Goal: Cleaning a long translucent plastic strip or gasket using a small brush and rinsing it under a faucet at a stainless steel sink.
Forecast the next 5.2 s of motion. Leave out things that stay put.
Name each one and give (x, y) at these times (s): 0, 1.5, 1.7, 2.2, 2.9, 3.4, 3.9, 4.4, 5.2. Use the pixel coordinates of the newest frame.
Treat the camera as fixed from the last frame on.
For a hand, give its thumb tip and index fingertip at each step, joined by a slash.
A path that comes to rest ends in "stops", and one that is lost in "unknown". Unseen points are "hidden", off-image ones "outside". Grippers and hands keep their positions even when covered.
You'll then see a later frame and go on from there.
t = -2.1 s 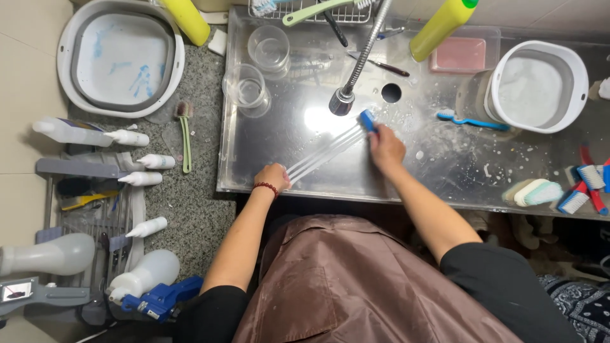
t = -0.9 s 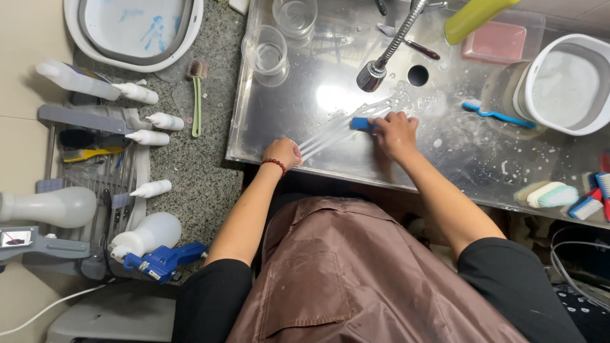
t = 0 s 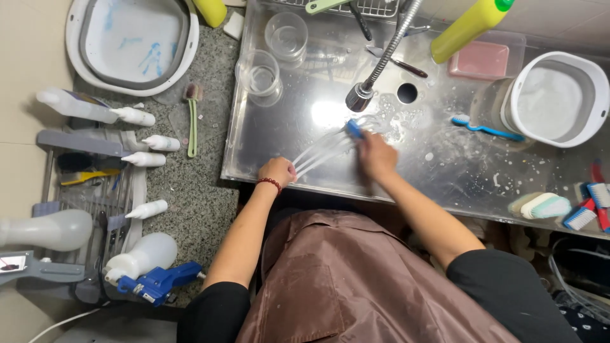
long white strip (flat lace): (326, 150) (342, 149) (338, 152) (339, 152) (337, 156) (334, 154) (335, 149) (339, 146) (382, 129)
blue and red scrub brush: (358, 134) (331, 163) (387, 136) (398, 130) (371, 139) (358, 153) (339, 154) (331, 153) (436, 168)
left hand: (294, 177)/(293, 175) (293, 181)/(291, 177) (292, 181)/(290, 178) (293, 182)/(291, 177) (294, 180)/(292, 177) (294, 180)/(292, 176) (292, 179)/(290, 176) (293, 180)/(291, 176) (389, 130)/(397, 116)
right hand: (358, 142)/(361, 133) (342, 167)/(340, 158) (386, 144)/(389, 135) (396, 139)/(398, 130) (370, 149)/(372, 140) (364, 160)/(362, 151) (343, 160)/(342, 151) (334, 163)/(335, 153) (430, 175)/(440, 167)

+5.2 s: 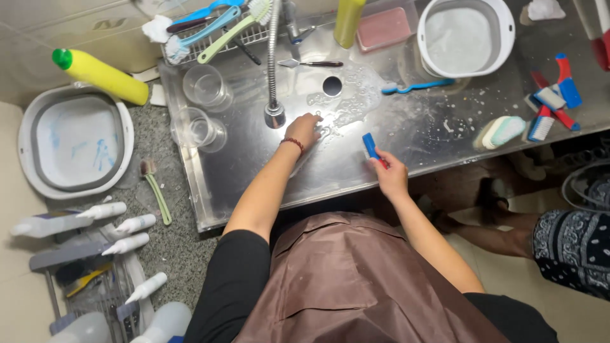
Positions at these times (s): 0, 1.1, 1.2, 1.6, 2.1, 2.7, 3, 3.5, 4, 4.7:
long white strip (flat lace): (313, 138) (316, 128) (308, 131) (298, 160) (289, 159) (281, 166) (286, 159) (284, 163) (287, 166) (282, 163)
blue and red scrub brush: (375, 152) (339, 119) (331, 123) (339, 126) (270, 184) (304, 146) (286, 175) (314, 142) (328, 151) (282, 190)
left hand: (319, 136)/(321, 121) (311, 117)/(304, 110) (295, 116)/(288, 112) (252, 167)/(246, 164) (252, 195)/(250, 197) (252, 198)/(249, 201) (254, 201)/(249, 204) (260, 199)/(254, 191) (259, 206)/(257, 205) (257, 205)/(258, 204)
right hand: (372, 161)/(378, 149) (330, 144)/(321, 132) (328, 150)/(320, 141) (340, 148)/(340, 143) (273, 185)/(272, 177) (305, 148)/(307, 143) (294, 173)/(294, 162) (317, 151)/(322, 145) (339, 151)/(336, 147) (283, 188)/(285, 183)

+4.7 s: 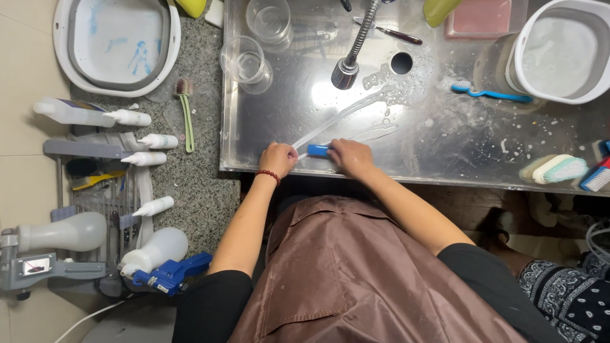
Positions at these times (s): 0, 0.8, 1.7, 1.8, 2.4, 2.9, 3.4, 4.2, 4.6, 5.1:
long white strip (flat lace): (334, 124) (333, 130) (343, 123) (344, 121) (346, 122) (346, 123) (343, 123) (327, 137) (325, 138) (328, 135)
blue and red scrub brush: (326, 152) (358, 139) (339, 147) (344, 144) (401, 116) (389, 123) (398, 112) (344, 120) (343, 120) (362, 109)
left hand: (295, 159)/(295, 158) (295, 159)/(295, 158) (317, 155)/(313, 151) (317, 155)/(313, 151) (315, 153)/(313, 151) (316, 155)/(313, 153) (315, 155)/(310, 154) (300, 152)/(300, 148) (297, 156)/(294, 145) (293, 150)/(291, 150)
right hand: (328, 151)/(331, 146) (361, 141)/(365, 138) (346, 146)/(349, 141) (345, 146)/(349, 142) (398, 124)/(405, 122) (389, 127)/(396, 124) (396, 122)/(402, 116) (346, 126)/(348, 117) (347, 126)/(347, 116) (362, 115)/(368, 107)

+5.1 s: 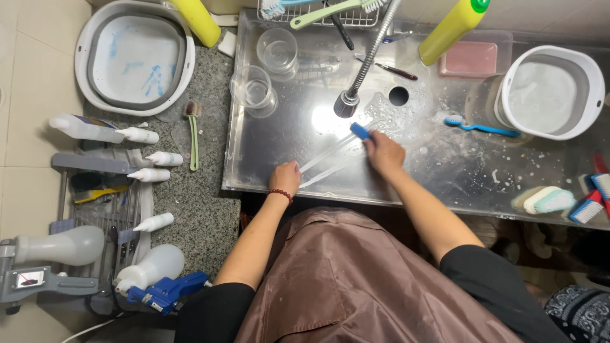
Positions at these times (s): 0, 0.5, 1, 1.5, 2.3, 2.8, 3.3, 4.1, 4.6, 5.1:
long white strip (flat lace): (332, 158) (333, 159) (335, 159) (319, 164) (328, 155) (326, 155) (332, 156) (340, 157) (345, 157) (330, 160)
blue and red scrub brush: (365, 136) (375, 131) (376, 131) (327, 144) (368, 128) (354, 131) (383, 123) (388, 132) (412, 131) (434, 127)
left hand: (298, 171)/(296, 171) (298, 173)/(296, 172) (297, 172)/(297, 173) (296, 182)/(297, 174) (306, 190)/(290, 179) (307, 191)/(289, 182) (299, 190)/(287, 183) (302, 181)/(306, 172) (297, 181)/(297, 181) (275, 184)/(275, 181)
right hand: (365, 141)/(370, 134) (370, 137)/(376, 133) (376, 133)/(381, 128) (331, 149)/(332, 140) (371, 131)/(372, 124) (355, 136)/(358, 128) (383, 128)/(388, 121) (387, 138)/(392, 130) (411, 137)/(417, 129) (420, 132)/(434, 118)

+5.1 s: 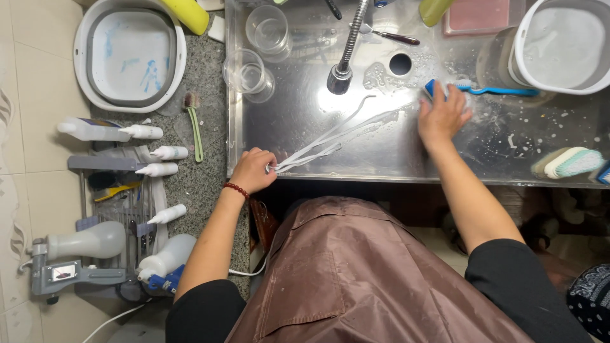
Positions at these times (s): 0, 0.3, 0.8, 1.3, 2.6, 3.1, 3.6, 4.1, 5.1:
long white strip (flat lace): (326, 141) (332, 138) (322, 139) (343, 139) (338, 105) (330, 102) (284, 54) (274, 85) (258, 108)
blue and red scrub brush: (436, 94) (445, 107) stops
left hand: (272, 171)/(271, 167) (292, 151)/(292, 148) (265, 136)/(266, 131) (298, 138)/(303, 142) (306, 84)/(315, 67) (331, 26)/(324, 8) unknown
right hand: (422, 101)/(436, 84) (306, 162)/(302, 144) (370, 119)/(365, 108) (385, 121)/(379, 116) (359, 113)/(356, 106) (340, 142)/(331, 128) (365, 113)/(361, 133) (383, 130)/(382, 146) (413, 132)/(411, 142)

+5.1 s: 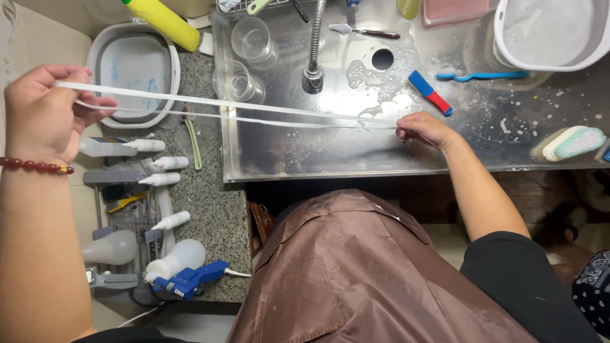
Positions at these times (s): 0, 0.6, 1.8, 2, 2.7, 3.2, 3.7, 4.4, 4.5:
long white strip (flat lace): (238, 111) (267, 120) (337, 139) (350, 140) (346, 142) (345, 135) (357, 134) (327, 129) (329, 130)
blue and red scrub brush: (430, 93) (430, 93) (430, 93) (430, 93) (342, 115) (289, 141) (333, 131) (329, 123) (330, 122)
left hand: (81, 74)/(80, 71) (116, 118)/(115, 106) (222, 141)/(223, 139) (238, 146)/(239, 146) (253, 151)/(253, 148) (244, 150)/(246, 149) (245, 151)/(246, 151) (263, 153)/(263, 148) (267, 158)/(267, 151)
right hand: (400, 122)/(400, 132) (413, 120)/(415, 133) (469, 135)/(460, 137) (477, 137)/(474, 141) (348, 125)/(345, 106) (295, 149)/(289, 135) (334, 138)/(338, 122) (333, 132)/(335, 121) (335, 130)/(335, 119)

